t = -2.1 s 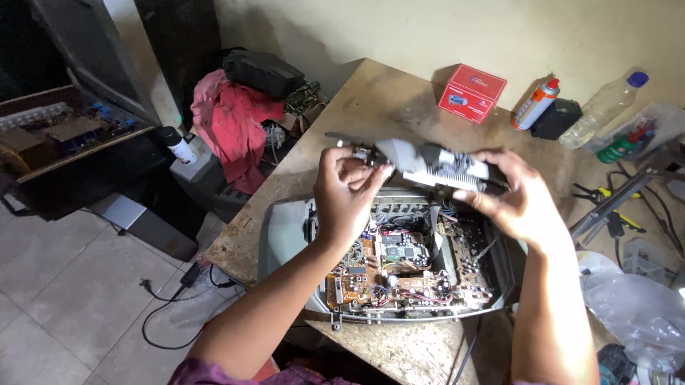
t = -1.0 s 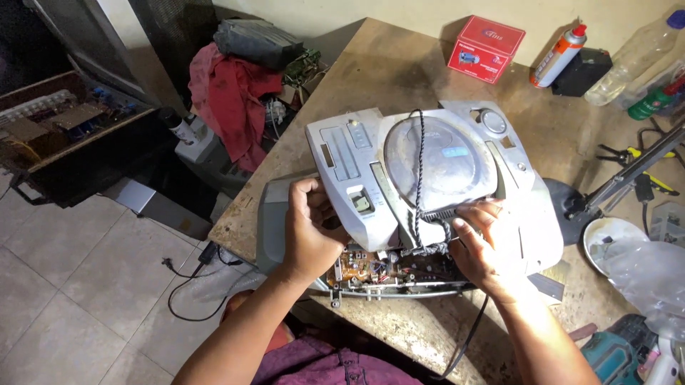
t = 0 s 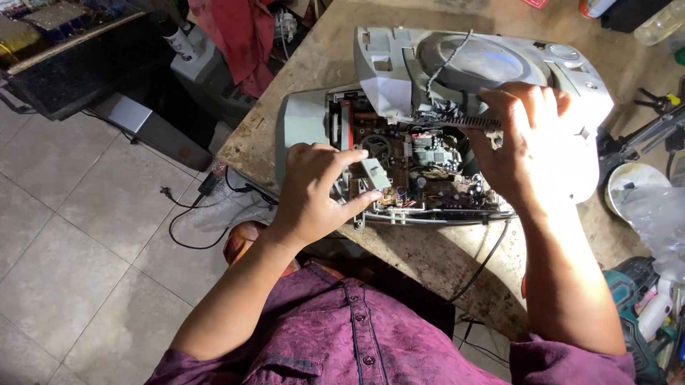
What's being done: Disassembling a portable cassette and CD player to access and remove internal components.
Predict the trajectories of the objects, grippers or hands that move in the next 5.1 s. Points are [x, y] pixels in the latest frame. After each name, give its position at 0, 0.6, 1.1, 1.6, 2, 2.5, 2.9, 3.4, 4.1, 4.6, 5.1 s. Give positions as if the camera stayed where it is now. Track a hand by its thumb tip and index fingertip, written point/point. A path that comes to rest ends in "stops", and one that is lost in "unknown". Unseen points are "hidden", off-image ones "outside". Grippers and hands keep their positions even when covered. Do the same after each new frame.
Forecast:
small grey plastic slider piece: [376, 174] [335, 205] [388, 203] [418, 195] [394, 202] [358, 206] [343, 208] [376, 174] [320, 204] [312, 204] [324, 190]
left hand: [379, 196]/[361, 156] [360, 190]/[351, 158] [361, 195]/[347, 163] [373, 196]/[363, 163] [374, 201]/[375, 168] [373, 201]/[366, 167] [354, 180]/[341, 129] [324, 156]/[332, 146] [326, 158]/[332, 151] stops
right hand: [464, 126]/[485, 93] [456, 143]/[489, 88] [457, 152]/[485, 109] [458, 153]/[491, 112] [403, 199]/[405, 182] [380, 199]/[383, 169] [380, 199]/[376, 174] [409, 186]/[417, 162] [372, 206]/[373, 181] [366, 203]/[367, 179] [377, 194]/[381, 171]

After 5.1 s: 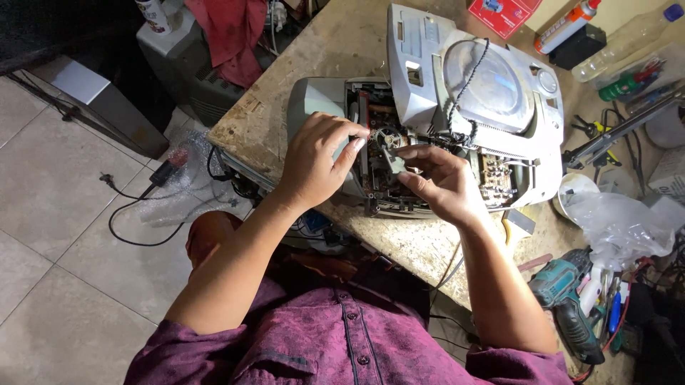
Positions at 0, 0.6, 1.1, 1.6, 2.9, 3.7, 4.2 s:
small grey plastic slider piece: [393, 160] [392, 161] [394, 160] [406, 166] [384, 170] [390, 172] [392, 168]
left hand: [359, 141]/[365, 135] [358, 140]/[365, 132] [356, 138]/[365, 129] [355, 138]/[362, 131] [354, 131]/[360, 112] [397, 193]/[388, 162] [395, 180]/[394, 148]
right hand: [400, 178]/[402, 158] [392, 182]/[395, 159] [413, 154]/[408, 147] [422, 153]/[408, 152] [388, 185]/[393, 163] [398, 195]/[403, 158] [448, 176]/[466, 145]

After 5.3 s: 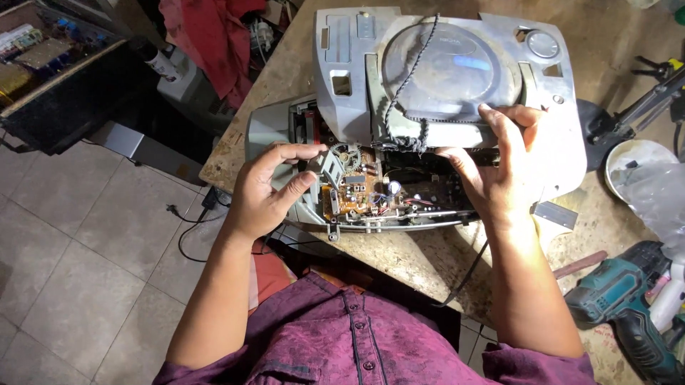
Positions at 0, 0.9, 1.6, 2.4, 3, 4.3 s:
silver CD player top cover: [447, 88] [446, 86] [449, 89] [447, 87] [439, 83] outside
small grey plastic slider piece: [327, 168] [318, 163] [323, 163] [325, 170] [316, 137] [293, 31]
left hand: [320, 177]/[320, 154] [306, 163]/[313, 144] [320, 172]/[312, 152] [335, 187]/[322, 156] [322, 158]/[296, 117] [285, 53]/[274, 32]
right hand: [446, 151]/[484, 108] [440, 149]/[478, 111] [442, 152]/[487, 112] [443, 150]/[478, 115] [462, 110]/[506, 77] [457, 16]/outside

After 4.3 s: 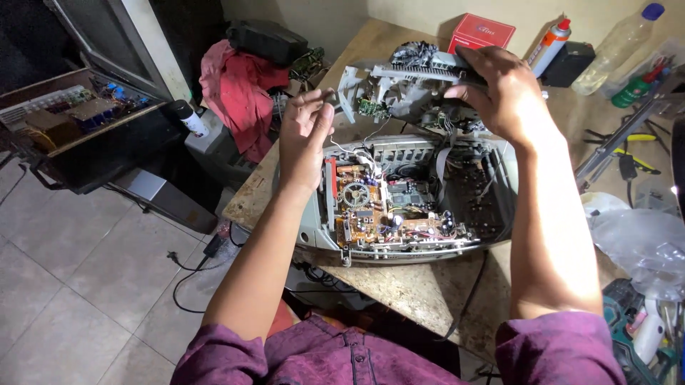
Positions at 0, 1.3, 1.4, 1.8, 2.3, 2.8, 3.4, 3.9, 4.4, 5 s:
silver CD player top cover: [428, 83] [402, 105] [405, 95] [414, 101] [416, 120] [406, 153] [411, 152] [424, 148] [433, 125] [424, 127]
small grey plastic slider piece: [330, 98] [335, 113] [334, 115] [326, 117] [303, 174] [318, 190] stops
black power plug with cord: hidden hidden hidden hidden hidden hidden [272, 274] [237, 260] [257, 192] [245, 204]
left hand: [329, 111]/[320, 98] [328, 121]/[308, 111] [327, 121]/[312, 110] [307, 116]/[305, 110] [298, 185]/[286, 179] [308, 205]/[292, 193] [277, 269]/[277, 265] [237, 265]/[235, 263] [257, 202]/[250, 194] [241, 216]/[239, 209]
right hand: [446, 94]/[460, 45] [444, 133]/[465, 94] [443, 127]/[469, 83] [430, 125]/[452, 77] [444, 146]/[457, 107] [438, 179]/[445, 145] [435, 176]/[449, 143] [435, 170]/[452, 129] [440, 146]/[456, 95] [438, 150]/[451, 107]

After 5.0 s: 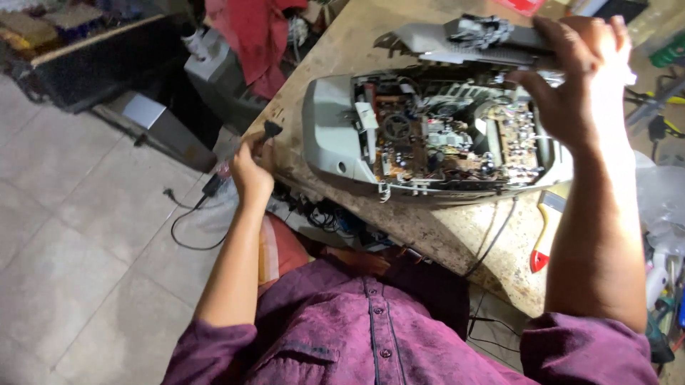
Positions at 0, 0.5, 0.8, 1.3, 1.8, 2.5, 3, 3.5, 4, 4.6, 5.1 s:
silver CD player top cover: [498, 45] [483, 54] [487, 56] [495, 56] [497, 58] [498, 58] [493, 56] [488, 55] [491, 56] [502, 56] [507, 55]
black power plug with cord: [271, 129] [299, 207] [299, 204] [296, 203] [297, 202] [286, 214] [291, 212] [292, 207] [296, 202] [290, 210] [270, 96]
left hand: [266, 142]/[264, 134] [295, 212]/[293, 210] [301, 206]/[298, 212] [304, 202]/[300, 200] [301, 203]/[298, 204] [296, 209]/[290, 212] [298, 208]/[294, 209] [297, 206]/[293, 206] [302, 199]/[300, 204] [295, 210]/[290, 210] [276, 101]/[268, 104]
right hand: [508, 74]/[538, 20] [508, 82]/[539, 30] [502, 89]/[540, 35] [505, 86]/[545, 32] [505, 88]/[543, 35] [505, 88]/[543, 36] [506, 87]/[542, 37] [502, 86]/[542, 36] [504, 85]/[541, 33] [511, 82]/[548, 28] [516, 83]/[554, 30]

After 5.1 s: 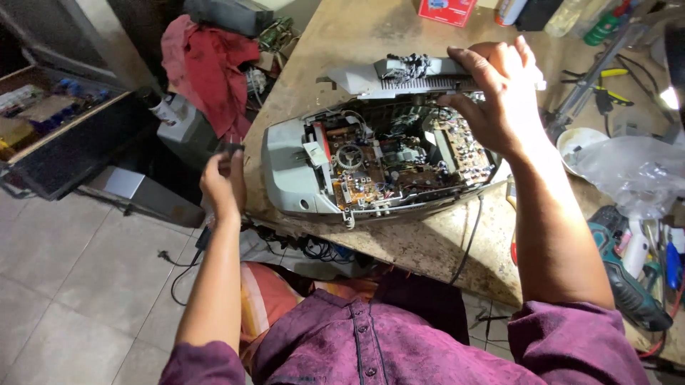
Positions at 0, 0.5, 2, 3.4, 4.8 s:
silver CD player top cover: [423, 78] [421, 85] [417, 81] [436, 53] [441, 60]
black power plug with cord: [230, 151] [245, 162] [226, 188] stops
left hand: [238, 153]/[232, 156] [260, 160]/[234, 154] [327, 55]/[325, 49] [340, 54]/[318, 56] [333, 117]/[304, 86]
right hand: [438, 100]/[455, 50] [439, 106]/[459, 57] [487, 103]/[511, 70] [496, 71]/[531, 47] [494, 72]/[508, 55]

